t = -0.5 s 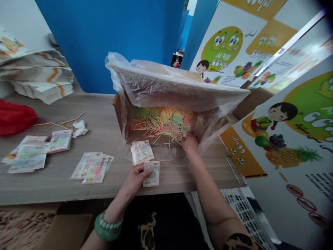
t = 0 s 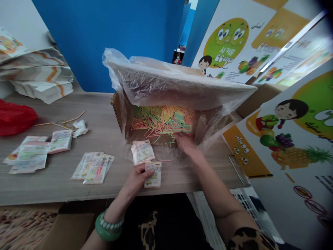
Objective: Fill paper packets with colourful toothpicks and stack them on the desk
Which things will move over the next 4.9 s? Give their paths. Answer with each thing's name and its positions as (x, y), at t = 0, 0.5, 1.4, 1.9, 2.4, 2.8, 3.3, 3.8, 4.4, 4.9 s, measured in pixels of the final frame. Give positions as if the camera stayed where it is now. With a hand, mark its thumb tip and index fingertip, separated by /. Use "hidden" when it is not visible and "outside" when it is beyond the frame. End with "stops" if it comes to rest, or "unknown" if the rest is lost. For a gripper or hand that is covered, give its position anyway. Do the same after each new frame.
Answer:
printed paper packet: (153, 174) (153, 172) (152, 167) (144, 169) (141, 166) (134, 169) (125, 175) (111, 170) stops
printed paper packet: (144, 151) (144, 151) (144, 151) (144, 151) (144, 151) (144, 151) (144, 151) (143, 151) (142, 156) (145, 160)
small bunch of colourful toothpicks: hidden hidden (162, 135) (162, 142) (143, 156) hidden hidden hidden hidden hidden
right hand: (179, 140)/(173, 136) (176, 128)/(174, 128) (163, 138)/(161, 134) (162, 135)/(160, 134) (145, 144)/(144, 145) (140, 156)/(136, 153) (142, 163)/(142, 166) (153, 150)/(151, 151) (171, 135)/(167, 134) (176, 129)/(173, 128)

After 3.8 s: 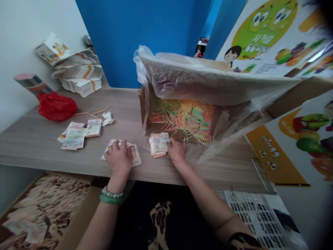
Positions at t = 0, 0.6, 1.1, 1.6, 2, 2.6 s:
printed paper packet: (160, 143) (161, 146) (164, 149) (164, 150) stops
left hand: (131, 146)/(129, 141) (165, 144)/(162, 144) (167, 147)/(166, 146) (168, 149)/(166, 147) (168, 149)/(166, 148) (170, 150)/(168, 150)
right hand: (169, 143)/(168, 143) (188, 130)/(184, 129) (193, 125)/(190, 124) unknown

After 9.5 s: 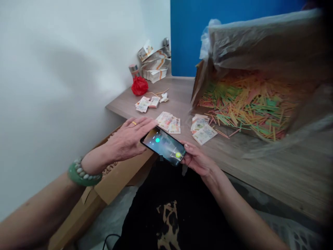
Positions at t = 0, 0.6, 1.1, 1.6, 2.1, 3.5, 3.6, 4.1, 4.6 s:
black smartphone: (163, 146) (171, 122) (182, 135) (182, 143) (178, 141) (163, 128) (164, 128) (163, 127) (162, 124)
left hand: (146, 146)/(156, 124) (160, 113)/(180, 111) (157, 122)/(177, 129) (172, 129)/(194, 144) (166, 127)/(190, 139) (152, 120)/(173, 121) (153, 121)/(173, 121) (151, 119)/(171, 119) (150, 117)/(170, 116)
right hand: (183, 146)/(177, 142) (187, 128)/(183, 126) (190, 118)/(187, 123) (176, 122)/(176, 129) (189, 119)/(187, 123) (171, 145)/(161, 143) (171, 144)/(160, 143) (179, 135)/(169, 126) (166, 143)/(157, 138)

